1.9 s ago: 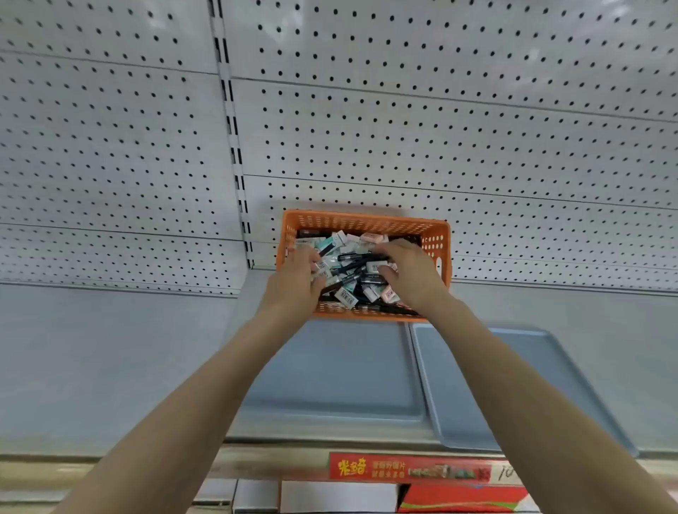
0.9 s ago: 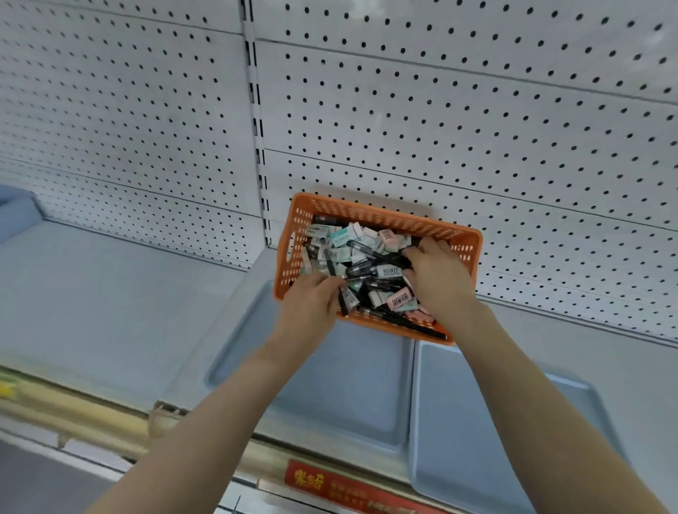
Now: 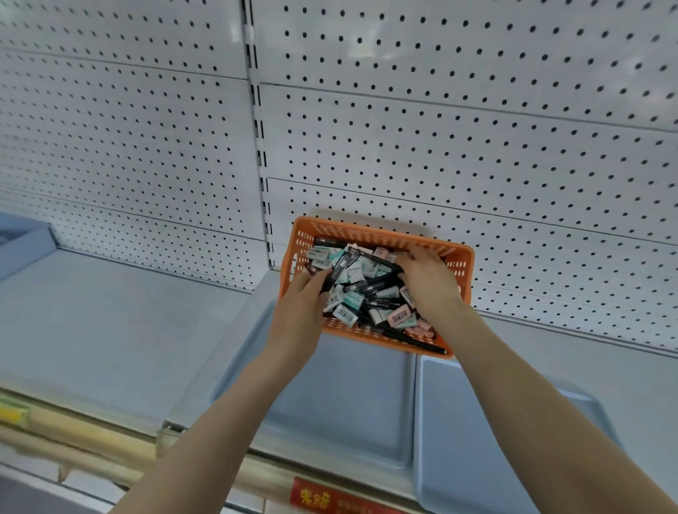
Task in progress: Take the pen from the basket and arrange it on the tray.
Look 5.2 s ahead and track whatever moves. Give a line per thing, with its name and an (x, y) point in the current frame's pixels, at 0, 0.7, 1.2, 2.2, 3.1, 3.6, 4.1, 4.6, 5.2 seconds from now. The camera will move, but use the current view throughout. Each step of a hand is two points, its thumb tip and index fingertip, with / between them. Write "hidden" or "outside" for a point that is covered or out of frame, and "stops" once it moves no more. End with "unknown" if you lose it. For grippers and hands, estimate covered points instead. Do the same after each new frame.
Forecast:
bunch of black pens: (339, 267) (309, 277) (310, 375) (349, 390) stops
bunch of black pens: hidden (389, 259) (383, 393) (378, 390) (373, 395) stops
bunch of black pens: hidden hidden hidden hidden (377, 297) (343, 264) (335, 273) (365, 285) (283, 347)
bunch of black pens: hidden hidden hidden hidden hidden (391, 288) (391, 260) (409, 268) (382, 352)
left hand: (323, 288)/(327, 265) (300, 301)/(311, 300) (290, 384)/(306, 368) (342, 393)/(348, 374) (377, 302)/(374, 286) (335, 273)/(337, 265) (353, 279)/(345, 285) (379, 291)/(376, 291) (293, 301)/(301, 315)
right hand: (409, 278)/(400, 258) (420, 301)/(416, 278) (401, 419)/(400, 429) (377, 399)/(376, 379) (414, 289)/(399, 272) (412, 283)/(395, 268) (420, 280)/(411, 263) (414, 288)/(417, 272) (385, 366)/(388, 362)

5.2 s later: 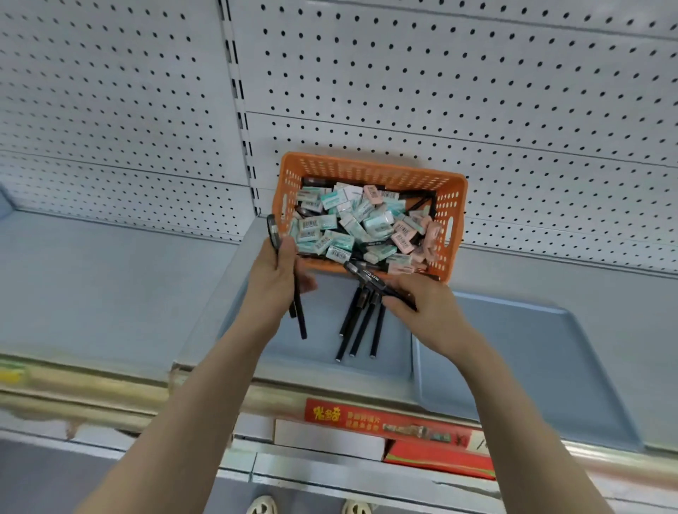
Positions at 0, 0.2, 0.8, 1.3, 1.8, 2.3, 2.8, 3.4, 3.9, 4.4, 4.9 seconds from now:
bunch of black pens: (288, 278) (303, 318) (323, 310) (319, 322) (319, 322) (319, 322) (319, 322) (319, 322) (321, 327) (323, 324) (324, 321)
bunch of black pens: (379, 285) (376, 302) (360, 311) (361, 319) stops
black pen: hidden hidden hidden hidden hidden hidden (366, 216) (306, 307) (310, 325) hidden hidden
black pen: hidden hidden hidden hidden (418, 198) (400, 241) (405, 224) (373, 323) (390, 334) stops
pink eraser: (400, 269) (400, 269) (400, 269) (400, 269) (400, 269) (400, 269) (400, 269) (404, 309) (407, 342) (481, 317) (475, 313)
left hand: (290, 238)/(299, 251) (313, 303)/(320, 290) (331, 311)/(321, 305) (328, 265)/(333, 255) (372, 262)/(359, 252) (378, 271)/(358, 253) (354, 225)/(352, 224) (312, 307)/(327, 300) (321, 324)/(334, 309) (369, 309)/(378, 294) (415, 324)/(417, 306)
right hand: (385, 295)/(387, 291) (379, 308)/(378, 293) (357, 317)/(360, 309) (374, 245)/(365, 235) (421, 205)/(411, 184) (401, 244)/(397, 236) (408, 230)/(406, 220) (363, 310)/(368, 299) (413, 337)/(407, 323) (481, 326)/(475, 310) (485, 320)/(472, 305)

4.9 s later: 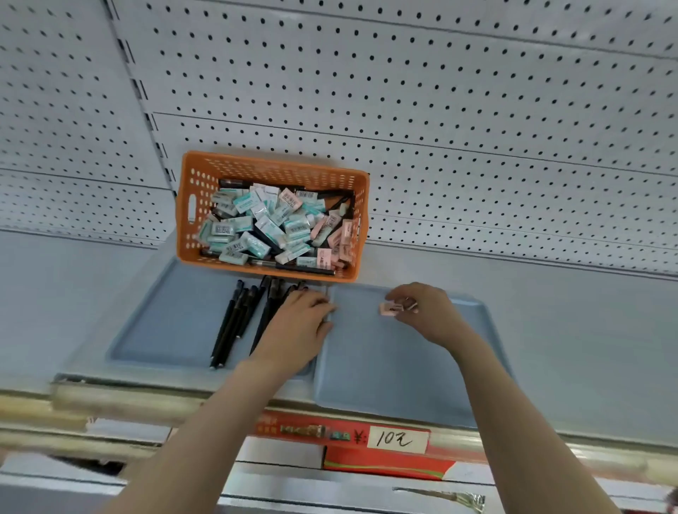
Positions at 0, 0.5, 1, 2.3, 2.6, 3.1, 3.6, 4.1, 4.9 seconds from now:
pink eraser: (392, 308) (385, 302) (376, 297) stops
pink eraser: hidden hidden hidden (392, 251) (405, 291) (402, 300) hidden hidden (396, 299)
pink eraser: hidden hidden hidden hidden (328, 226) (340, 284) (358, 308) (373, 315) (371, 308)
pink eraser: hidden hidden hidden hidden hidden hidden (355, 325) (342, 319) (359, 324)
left hand: (327, 322)/(332, 304) (328, 318)/(333, 304) (332, 318)/(335, 303) (345, 232)/(348, 218) (327, 233)/(334, 211) (338, 290)/(343, 276) (354, 312)/(355, 308) (333, 323)/(343, 311) (355, 327)/(358, 316)
right hand: (399, 315)/(388, 301) (376, 308)/(388, 298) (384, 301)/(387, 293) (399, 246)/(396, 240) (410, 287)/(409, 282) (404, 303)/(403, 296) (366, 301)/(365, 303) (375, 320)/(374, 311) (409, 306)/(400, 290)

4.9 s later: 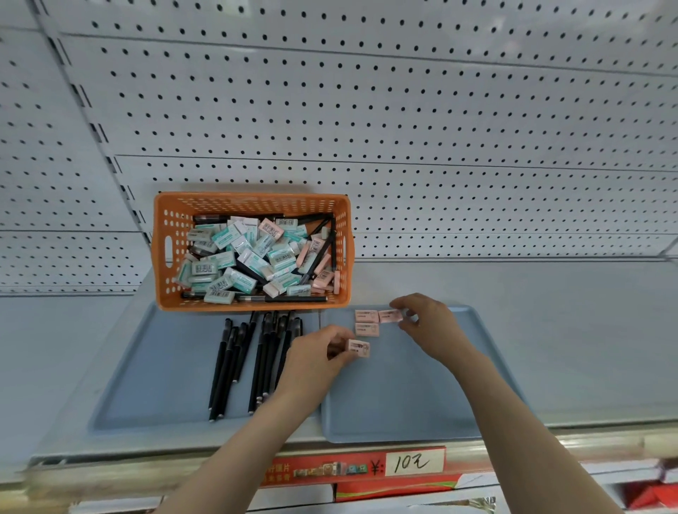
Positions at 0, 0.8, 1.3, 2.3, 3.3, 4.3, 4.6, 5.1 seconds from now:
pink eraser: (367, 316) (367, 316) (365, 315) (402, 313) (406, 309) stops
pink eraser: (390, 316) (401, 321) hidden hidden (417, 332) stops
pink eraser: (367, 330) (367, 330) (365, 328) (408, 323) stops
pink eraser: (358, 348) (360, 356) (358, 355) (354, 351) (422, 345) hidden hidden hidden
left hand: (355, 351)/(357, 339) (356, 358)/(358, 341) (349, 365)/(353, 349) (348, 357)/(348, 344) (413, 344)/(411, 332) (254, 264)/(254, 226) (253, 263)/(258, 229) (238, 255)/(236, 235)
right hand: (403, 321)/(392, 305) (393, 317)/(396, 309) (362, 322)/(359, 309) (395, 331)/(388, 308) (437, 310)/(422, 303) (279, 271)/(264, 245) (281, 254)/(274, 244) (289, 250)/(264, 234)

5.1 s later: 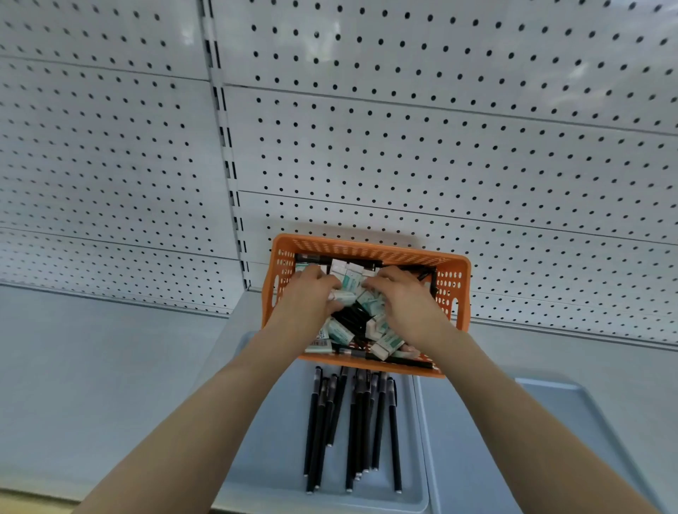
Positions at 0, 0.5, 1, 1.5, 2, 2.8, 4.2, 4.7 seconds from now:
teal and white erasers: hidden (376, 291) (431, 332) (453, 410) (440, 386) (450, 401) (441, 388) (441, 388)
teal and white eraser: hidden (342, 301) (346, 304) (385, 363) (393, 405) (411, 404) (456, 435) (453, 415)
teal and white eraser: hidden hidden (303, 382) outside stops
left hand: (339, 302)/(337, 279) (344, 304)/(337, 286) (348, 311)/(344, 287) (390, 368)/(387, 345) (397, 409)/(389, 405) (407, 396)/(417, 397) (406, 422)/(407, 409) (394, 414)/(399, 403)
right hand: (390, 303)/(365, 282) (379, 295)/(378, 284) (431, 321)/(428, 313) (446, 421)/(447, 408) (454, 398)/(447, 386) (476, 416)/(477, 407) (448, 442)/(454, 422) (462, 415)/(454, 401)

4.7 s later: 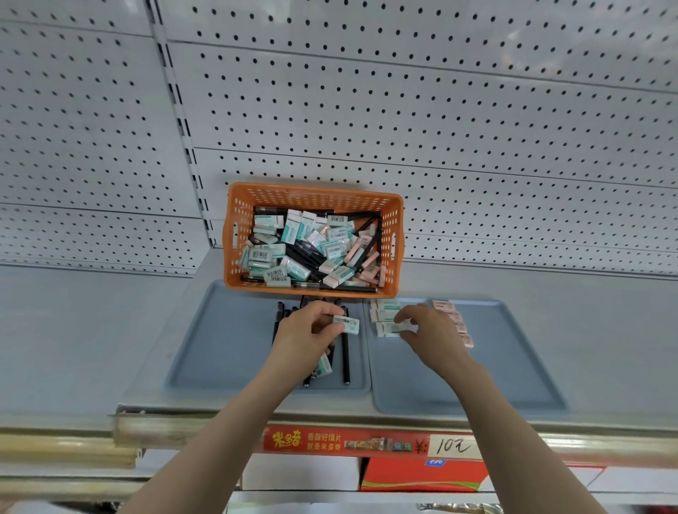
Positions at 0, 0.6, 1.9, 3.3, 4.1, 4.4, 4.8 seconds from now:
small teal eraser: (346, 324) (435, 311) (484, 308) stops
teal and white eraser: (323, 366) (323, 366) (430, 376) (388, 348) stops
teal and white erasers: hidden hidden hidden hidden (296, 223) (299, 220) (312, 225)
left hand: (340, 323)/(344, 314) (368, 313)/(367, 337) (404, 364)/(427, 355) (378, 348)/(370, 319) (295, 277)/(302, 256) (302, 236)/(299, 202) (312, 239)/(310, 215)
right hand: (402, 328)/(396, 319) (442, 311)/(433, 297) (487, 314)/(478, 304) (391, 347)/(395, 337) (358, 253)/(349, 234) (333, 253)/(339, 221) (333, 255)/(335, 229)

